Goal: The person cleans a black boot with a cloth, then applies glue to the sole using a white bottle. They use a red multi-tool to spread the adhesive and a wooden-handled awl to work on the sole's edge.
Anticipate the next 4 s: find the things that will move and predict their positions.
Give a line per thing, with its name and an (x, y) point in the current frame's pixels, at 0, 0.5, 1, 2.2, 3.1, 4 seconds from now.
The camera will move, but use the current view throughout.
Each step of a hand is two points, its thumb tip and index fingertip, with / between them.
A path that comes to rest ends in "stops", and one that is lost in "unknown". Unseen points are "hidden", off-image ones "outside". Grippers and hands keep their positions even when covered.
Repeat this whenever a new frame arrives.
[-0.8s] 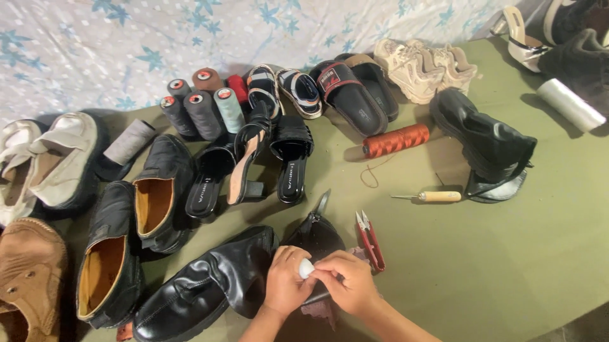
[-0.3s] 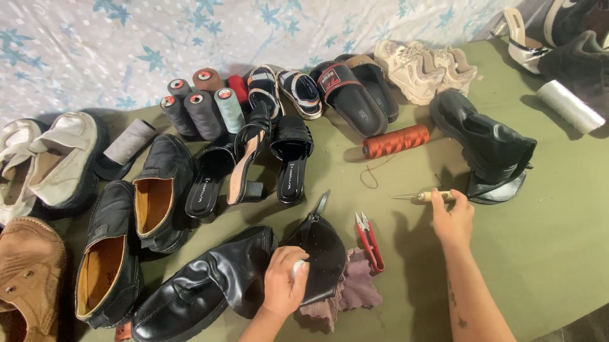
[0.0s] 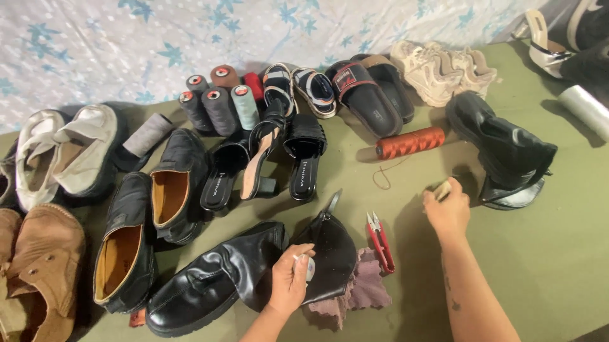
wooden-handled awl: (441, 192) (402, 190) (317, 206) (306, 206) (300, 219) (310, 212)
left hand: (304, 258)/(313, 247) (305, 265)/(319, 258) (309, 265)/(320, 266) (309, 267)/(317, 272) stops
right hand: (426, 193)/(450, 181) (398, 191)/(391, 186) (334, 200)/(313, 202) (323, 205)/(305, 212) (295, 231)/(313, 233) (321, 201)/(310, 208)

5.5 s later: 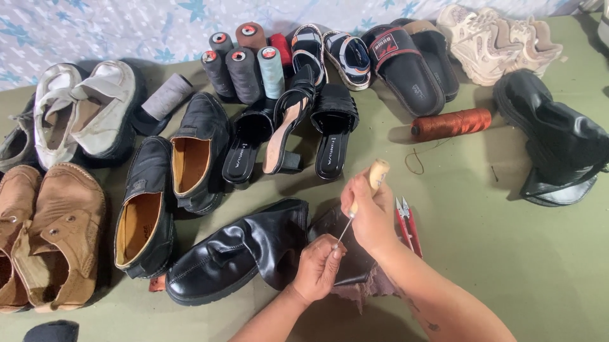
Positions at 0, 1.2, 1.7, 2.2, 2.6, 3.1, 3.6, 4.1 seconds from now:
wooden-handled awl: (366, 191) (404, 250) (426, 274) (465, 209) (456, 203) stops
small white glue bottle: (333, 252) (327, 254) (330, 257) (332, 257) (331, 259) (334, 266) (325, 242) (391, 236)
left hand: (336, 250)/(343, 257) (339, 250)/(337, 232) (345, 253)/(342, 238) (348, 255)/(344, 235) (348, 255)/(343, 237) (347, 259)/(341, 238) (336, 263)/(319, 194) (317, 265)/(315, 255)
right hand: (355, 177)/(358, 193) (391, 250)/(387, 243) (410, 271)/(401, 263) (468, 205)/(458, 201) (452, 222)/(437, 220) (357, 272)/(353, 262) (323, 267)/(322, 240) (377, 249)/(377, 230)

